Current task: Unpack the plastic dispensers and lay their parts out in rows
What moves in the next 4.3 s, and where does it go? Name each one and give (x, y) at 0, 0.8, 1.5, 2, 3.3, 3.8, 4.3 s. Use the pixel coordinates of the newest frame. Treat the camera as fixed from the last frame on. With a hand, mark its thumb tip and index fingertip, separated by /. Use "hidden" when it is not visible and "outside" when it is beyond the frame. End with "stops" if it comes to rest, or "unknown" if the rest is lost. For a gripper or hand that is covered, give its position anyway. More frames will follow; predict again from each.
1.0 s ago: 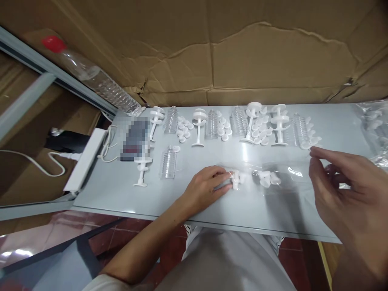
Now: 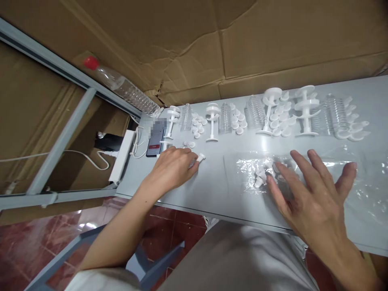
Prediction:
left hand: (197, 160)/(192, 164) (199, 155)/(199, 151) (246, 180)/(247, 174) (233, 171)/(235, 170) (196, 165)/(198, 163) (232, 182)/(234, 182) (253, 180)/(247, 177)
right hand: (271, 180)/(276, 168) (278, 187)/(281, 169) (276, 184)/(277, 171) (274, 183)/(276, 171) stops

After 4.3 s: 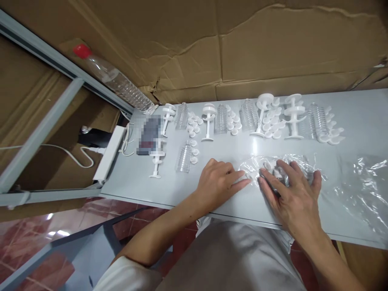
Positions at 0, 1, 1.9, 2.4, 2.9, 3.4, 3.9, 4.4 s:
left hand: (245, 179)/(240, 175) (218, 182)/(232, 181) (201, 160)/(201, 160) (220, 187)/(224, 189) (228, 182)/(229, 185) (229, 182)/(229, 182) (242, 186)/(241, 180) (258, 180)/(254, 174)
right hand: (263, 182)/(262, 172) (263, 180)/(261, 173) (261, 181)/(262, 172) (263, 181)/(264, 169) (271, 180)/(274, 164) (272, 180)/(271, 167) (273, 178)/(272, 167) (269, 180)/(266, 174)

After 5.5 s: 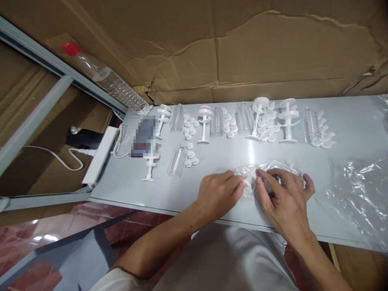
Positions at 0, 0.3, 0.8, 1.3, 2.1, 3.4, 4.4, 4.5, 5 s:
clear plastic bag of white nozzles: (264, 176) (264, 172) (265, 171) (265, 171) (265, 171) (269, 171) (273, 172) (274, 172) (276, 171)
small white nozzle: (228, 183) (220, 185) (235, 198) (190, 178) (193, 177) (193, 168) stops
left hand: (239, 182)/(240, 183) (215, 189)/(219, 189) (233, 212)/(233, 200) (202, 189)/(206, 187) (192, 180)/(191, 175) (241, 183)/(251, 180) (263, 189)/(261, 175) (261, 187)/(261, 176) (255, 182)/(261, 176)
right hand: (259, 180)/(259, 172) (264, 178)/(269, 166) (241, 206)/(233, 191) (237, 205)/(232, 192) (234, 211)/(228, 204) (282, 185)/(283, 172) (272, 186)/(272, 180) (274, 187)/(272, 181) (276, 188)/(275, 183)

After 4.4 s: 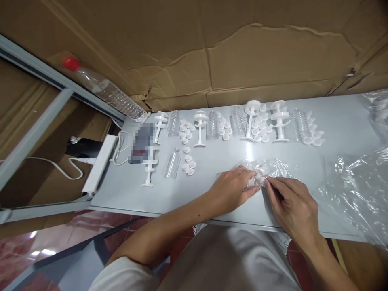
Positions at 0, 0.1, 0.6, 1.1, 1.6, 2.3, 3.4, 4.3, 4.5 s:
clear plastic bag of white nozzles: (267, 171) (267, 171) (269, 170) (268, 172) (261, 175) (252, 166) (266, 173) (257, 170) (259, 172)
small white nozzle: hidden hidden hidden (254, 179) (234, 171) (206, 159) (196, 163) stops
small white nozzle: hidden hidden hidden hidden hidden hidden (257, 172) (199, 170) (199, 170)
left hand: (259, 189)/(257, 175) (256, 186)/(257, 175) (251, 182)/(257, 176) (251, 183)/(249, 182) (232, 193)/(235, 189) (206, 161)/(209, 160) (258, 177)/(256, 172) (193, 174)/(192, 175) (218, 181)/(221, 172)
right hand: (268, 185)/(267, 180) (269, 186)/(267, 180) (271, 187)/(269, 182) (267, 185)/(266, 181) (271, 183)/(271, 179) (277, 179)/(278, 168) (267, 176)/(262, 170) (260, 189)/(264, 178) (263, 193)/(266, 180)

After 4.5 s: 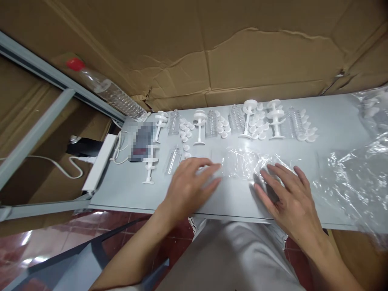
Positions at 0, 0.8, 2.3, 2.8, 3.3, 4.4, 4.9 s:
clear plastic bag of white nozzles: (258, 166) outside hidden hidden hidden hidden hidden
bunch of empty clear plastic bags: (355, 184) outside outside outside hidden outside outside
clear plastic bag with dispenser kit: hidden hidden hidden outside outside (373, 204) (289, 179)
clear dispenser with white plunger: hidden hidden hidden hidden outside (338, 192) (275, 175)
left hand: (218, 175)/(221, 166) (387, 205)/(382, 196) outside (381, 88)/(347, 58) unknown
right hand: (262, 187)/(264, 174) outside outside outside outside outside/(384, 185) (310, 180)/(314, 162)

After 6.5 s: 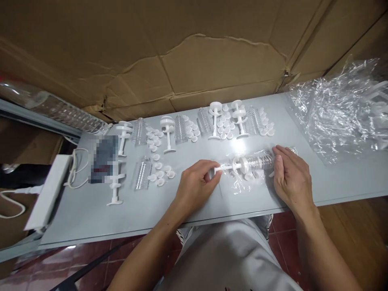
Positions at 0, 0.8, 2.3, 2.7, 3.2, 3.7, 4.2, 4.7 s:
clear plastic bag with dispenser kit: (261, 168) (261, 159) (241, 164) stops
clear dispenser with white plunger: (249, 165) (192, 166) (189, 219) (183, 223) (183, 229) (192, 220) (189, 213) (183, 212)
left hand: (215, 172)/(219, 170) (158, 197)/(155, 195) (167, 222)/(186, 213) (170, 243)/(177, 216) (156, 229)/(182, 227) (176, 228)/(186, 212) (177, 237)/(172, 211) (172, 232)/(171, 211)
right hand: (275, 161)/(269, 150) (289, 154)/(293, 141) (216, 201)/(226, 222) (211, 210)/(221, 223) (213, 219)/(219, 233) (224, 198)/(240, 221) (218, 189)/(232, 210) (213, 192)/(225, 209)

